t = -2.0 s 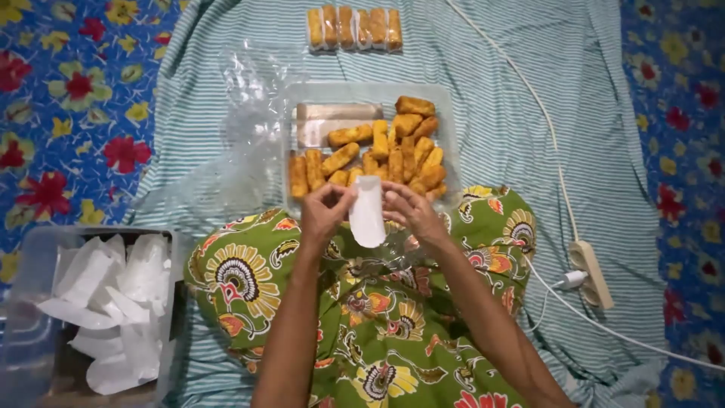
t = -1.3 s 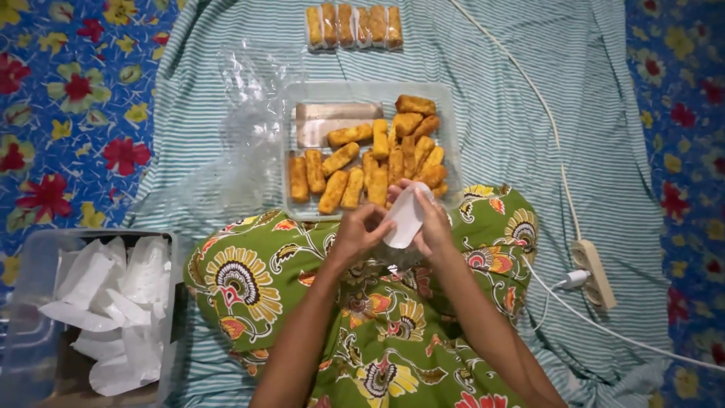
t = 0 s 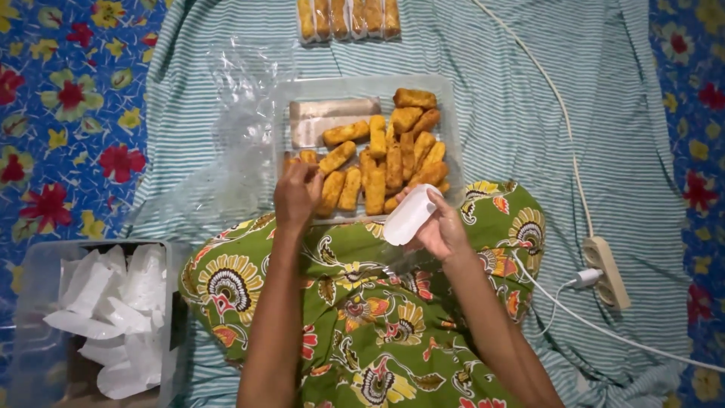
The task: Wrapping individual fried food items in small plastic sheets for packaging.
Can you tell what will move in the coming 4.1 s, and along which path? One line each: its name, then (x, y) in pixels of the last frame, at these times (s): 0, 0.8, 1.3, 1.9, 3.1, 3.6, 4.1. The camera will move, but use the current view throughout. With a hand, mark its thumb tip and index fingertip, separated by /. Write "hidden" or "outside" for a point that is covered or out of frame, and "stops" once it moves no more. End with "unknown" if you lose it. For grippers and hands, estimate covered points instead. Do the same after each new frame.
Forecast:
white paper liner: (410, 215) (397, 200) (369, 223) (320, 220) (300, 207) stops
golden fried roll: (336, 158) (336, 158) (336, 158) (336, 158) (334, 179) (332, 180) (340, 174)
left hand: (320, 177)/(315, 170) (356, 170)/(355, 175) (342, 198)/(362, 205) (278, 205)/(314, 197) (258, 202)/(286, 190) stops
right hand: (430, 189)/(416, 186) (422, 179)/(406, 176) (389, 193)/(382, 191) (366, 199)/(368, 183) (336, 178)/(333, 177) (339, 176)/(337, 175) (359, 186)/(347, 167)

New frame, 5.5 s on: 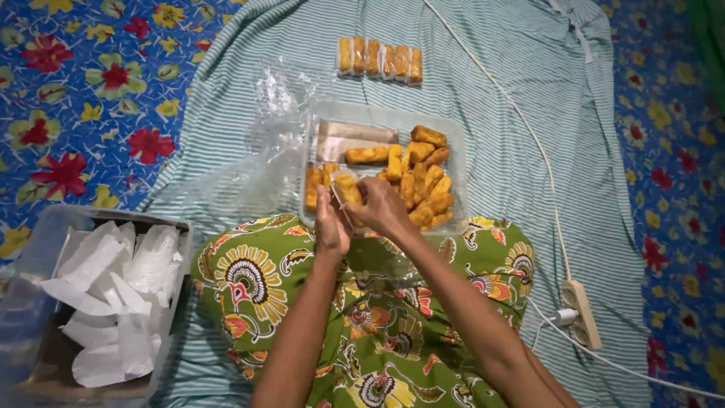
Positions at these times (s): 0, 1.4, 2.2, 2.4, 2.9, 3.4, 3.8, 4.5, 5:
white paper liner: (341, 202) (368, 214) (395, 232) (387, 232) (385, 230) hidden hidden hidden hidden
golden fried roll: (348, 193) (368, 205) (402, 229) (398, 230) (396, 225) (394, 220) (354, 184) (362, 193) (363, 189)
left hand: (314, 189)/(339, 179) (356, 183)/(373, 182) (394, 215)/(396, 211) (403, 253)/(394, 221) (383, 252)/(383, 222) (376, 245)/(377, 220) (337, 204)/(335, 183) (343, 213)/(344, 195) (344, 213)/(341, 192)
right hand: (348, 207)/(359, 197) (384, 215)/(377, 202) (395, 257)/(392, 230) (397, 255)/(393, 229) (398, 241)/(396, 213) (406, 230)/(406, 208) (431, 214)/(430, 201) (452, 215)/(449, 206) (455, 216)/(453, 207)

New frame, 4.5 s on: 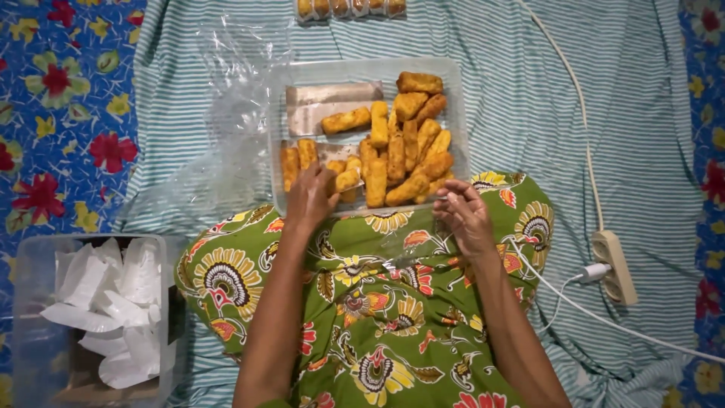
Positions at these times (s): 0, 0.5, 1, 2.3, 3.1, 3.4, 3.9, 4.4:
white paper liner: hidden hidden (349, 182) hidden hidden (328, 192) stops
golden fried roll: (343, 181) (343, 176) (343, 177) (325, 190) stops
left hand: (334, 197)/(333, 178) (336, 197)/(329, 175) (334, 193)/(328, 179) (360, 182)/(337, 145) (302, 200)/(354, 172) (433, 262)/(428, 182) (371, 206)/(379, 167) (454, 218)/(424, 169)
right hand: (452, 193)/(449, 181) (455, 195)/(453, 183) (455, 202)/(452, 190) (401, 178)/(410, 151) (339, 206)/(331, 171) (411, 180)/(376, 151) (365, 218)/(374, 150) (429, 201)/(393, 157)

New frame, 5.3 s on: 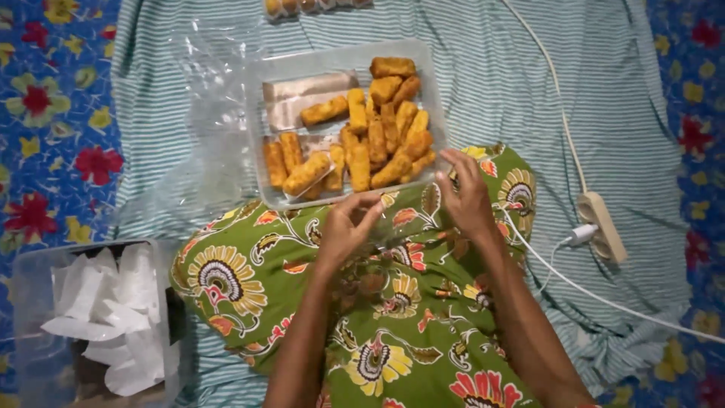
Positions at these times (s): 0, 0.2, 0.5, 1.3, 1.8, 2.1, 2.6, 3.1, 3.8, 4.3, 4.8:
small clear plastic bag: (406, 227) (406, 227) (406, 228) (388, 204) (397, 192) (395, 193) (394, 188) (394, 187) (402, 194) (409, 187) (417, 188)
left hand: (387, 216)/(383, 203) (384, 223)/(372, 209) (382, 230)/(371, 220) (372, 205)/(370, 208) (374, 219)/(360, 184) (369, 213)/(359, 189) (368, 205)/(367, 205) (381, 217)/(369, 199) (381, 217)/(375, 218) (344, 198)/(335, 195) (309, 191)/(287, 162)
right hand: (437, 176)/(439, 154) (438, 199)/(450, 175) (423, 203)/(431, 183) (392, 197)/(387, 186) (404, 183)/(401, 183) (395, 189)/(392, 188) (398, 181)/(380, 170) (404, 179)/(384, 169) (405, 180)/(385, 174) (419, 173)/(402, 167) (424, 170)/(407, 163)

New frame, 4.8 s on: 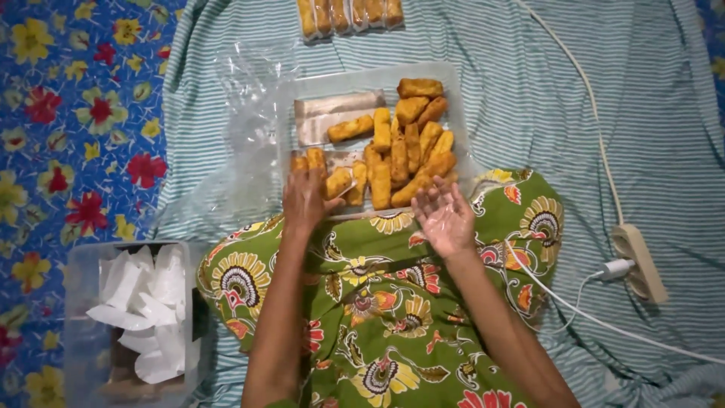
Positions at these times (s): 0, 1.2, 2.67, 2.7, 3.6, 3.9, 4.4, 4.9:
white paper liner: hidden hidden (410, 228) (410, 228) (418, 214) (420, 220) (420, 222) (418, 210)
golden fried roll: (335, 184) (354, 190) (406, 227) (406, 227) (415, 216) (417, 221) (417, 224) (416, 213)
small clear plastic bag: (449, 202) (447, 191) (438, 199) (438, 199) (438, 183) stops
left hand: (340, 201)/(321, 171) (351, 206)/(339, 194) (400, 247)/(390, 223) (401, 246)/(391, 222) (415, 230)/(402, 216) (418, 246)/(405, 223) (405, 256)/(401, 238) (406, 250)/(398, 234)
right hand: (457, 184)/(439, 176) (462, 172)/(439, 163) (457, 178)/(425, 171) (457, 178)/(425, 170) (446, 190)/(411, 176) (439, 194)/(418, 179) (433, 200)/(414, 181) (419, 209)/(406, 189)

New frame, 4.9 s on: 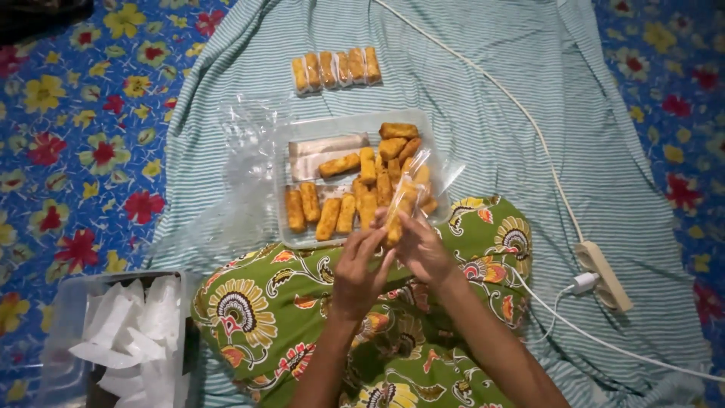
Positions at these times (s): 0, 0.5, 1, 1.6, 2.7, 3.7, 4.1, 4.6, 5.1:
white paper liner: (401, 212) (398, 215) (398, 214) (406, 202) (410, 193) (374, 237) (376, 242) (374, 232) (373, 232)
golden fried roll: (400, 213) (396, 217) (398, 216) (406, 205) (411, 193) (371, 240) (373, 250) (375, 240) (372, 240)
small clear plastic bag: (420, 188) (414, 189) (417, 189) (417, 186) (412, 195) (383, 251) (384, 254) (386, 243) (384, 241)
left hand: (392, 248)/(385, 230) (388, 250)/(379, 240) (385, 248)/(381, 243) (378, 223)/(381, 228) (384, 218)/(384, 224) (351, 224)/(351, 214) (358, 234)/(360, 232) (354, 224)/(355, 225) (351, 219)/(352, 224)
right hand: (402, 217)/(390, 202) (429, 185)/(395, 178) (414, 188)/(400, 175) (408, 192)/(398, 180) (393, 214)/(394, 196) (379, 269)/(373, 253) (387, 271)/(374, 259) (388, 236)/(389, 228) (389, 235)/(398, 235)

